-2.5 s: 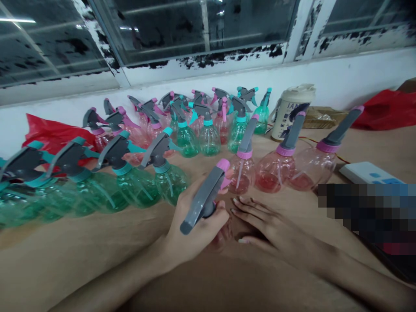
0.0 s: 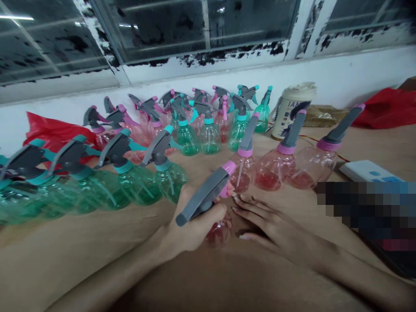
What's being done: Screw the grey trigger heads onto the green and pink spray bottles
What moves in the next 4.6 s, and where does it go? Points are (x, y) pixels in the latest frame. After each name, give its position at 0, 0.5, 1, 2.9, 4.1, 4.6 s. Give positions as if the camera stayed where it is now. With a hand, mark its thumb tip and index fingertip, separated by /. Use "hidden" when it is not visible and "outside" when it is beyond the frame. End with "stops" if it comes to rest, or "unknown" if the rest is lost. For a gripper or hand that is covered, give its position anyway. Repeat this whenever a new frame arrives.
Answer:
pink spray bottle with grey trigger: hidden hidden (215, 207) (215, 208) (208, 168) (204, 161)
right hand: (245, 237)/(233, 209) (244, 237)/(233, 208) (244, 236)/(234, 209) (243, 250)/(234, 206) (204, 186)/(213, 160) (242, 181)/(244, 166)

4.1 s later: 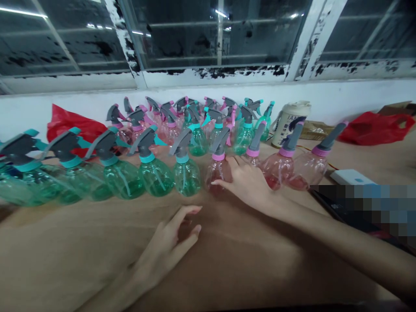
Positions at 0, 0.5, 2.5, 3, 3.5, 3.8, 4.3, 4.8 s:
pink spray bottle with grey trigger: (252, 156) (252, 156) hidden (229, 201) (230, 199) stops
left hand: (197, 226)/(202, 212) (218, 207)/(222, 198) unknown
right hand: (215, 180)/(223, 158) (251, 174)/(251, 163) (247, 215)/(242, 196) (244, 209)/(242, 194) (245, 210)/(241, 192) (246, 212)/(242, 194) stops

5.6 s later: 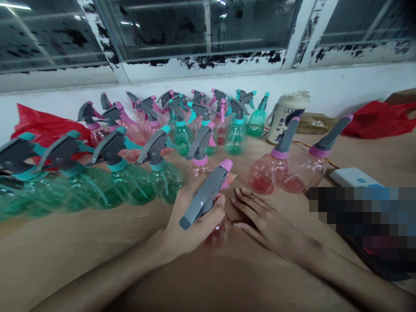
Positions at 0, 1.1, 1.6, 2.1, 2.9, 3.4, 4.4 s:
left hand: (219, 199)/(230, 187) (217, 203)/(232, 193) (220, 203)/(229, 200) (221, 202)/(232, 197) (220, 202)/(228, 202) (218, 201)/(221, 202) (221, 203)/(228, 201)

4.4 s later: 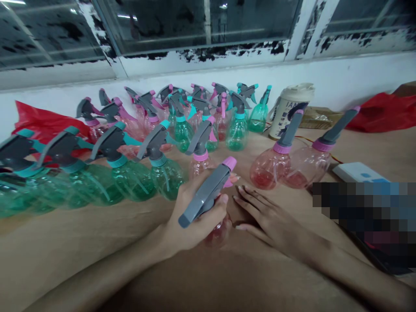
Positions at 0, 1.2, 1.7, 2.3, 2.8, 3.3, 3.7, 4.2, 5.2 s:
pink spray bottle with grey trigger: (213, 208) (215, 209) (227, 215) (243, 185) (237, 160) stops
pink spray bottle with grey trigger: (275, 158) (275, 158) (275, 158) (275, 158) (275, 158) (275, 158) (274, 155) (276, 194) (184, 226)
left hand: (222, 198)/(229, 196) (230, 195)/(233, 187) (252, 200)/(244, 173) (219, 247)/(219, 208) (202, 264)/(209, 231) (221, 248)/(231, 221) (238, 248)/(249, 222) (255, 223)/(250, 196) (194, 204)/(196, 199)
right hand: (240, 226)/(236, 198) (241, 232)/(235, 196) (227, 257)/(230, 194) (240, 203)/(251, 178) (232, 175)/(248, 155) (295, 163)/(300, 159) (268, 162)/(279, 144) (267, 209)/(277, 182) (244, 228)/(235, 218)

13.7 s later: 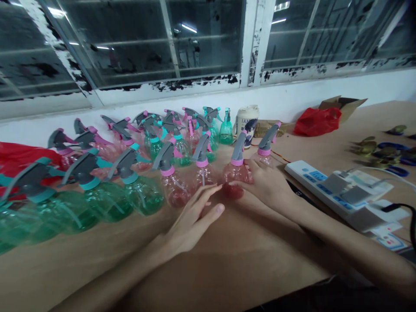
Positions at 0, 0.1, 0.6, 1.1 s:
left hand: (222, 205)/(226, 187) (222, 204)/(226, 186) (221, 209)/(226, 197) (237, 217)/(240, 207)
right hand: (233, 181)/(242, 167) (232, 178)/(240, 165) (247, 173)/(250, 164) (255, 158)/(258, 151)

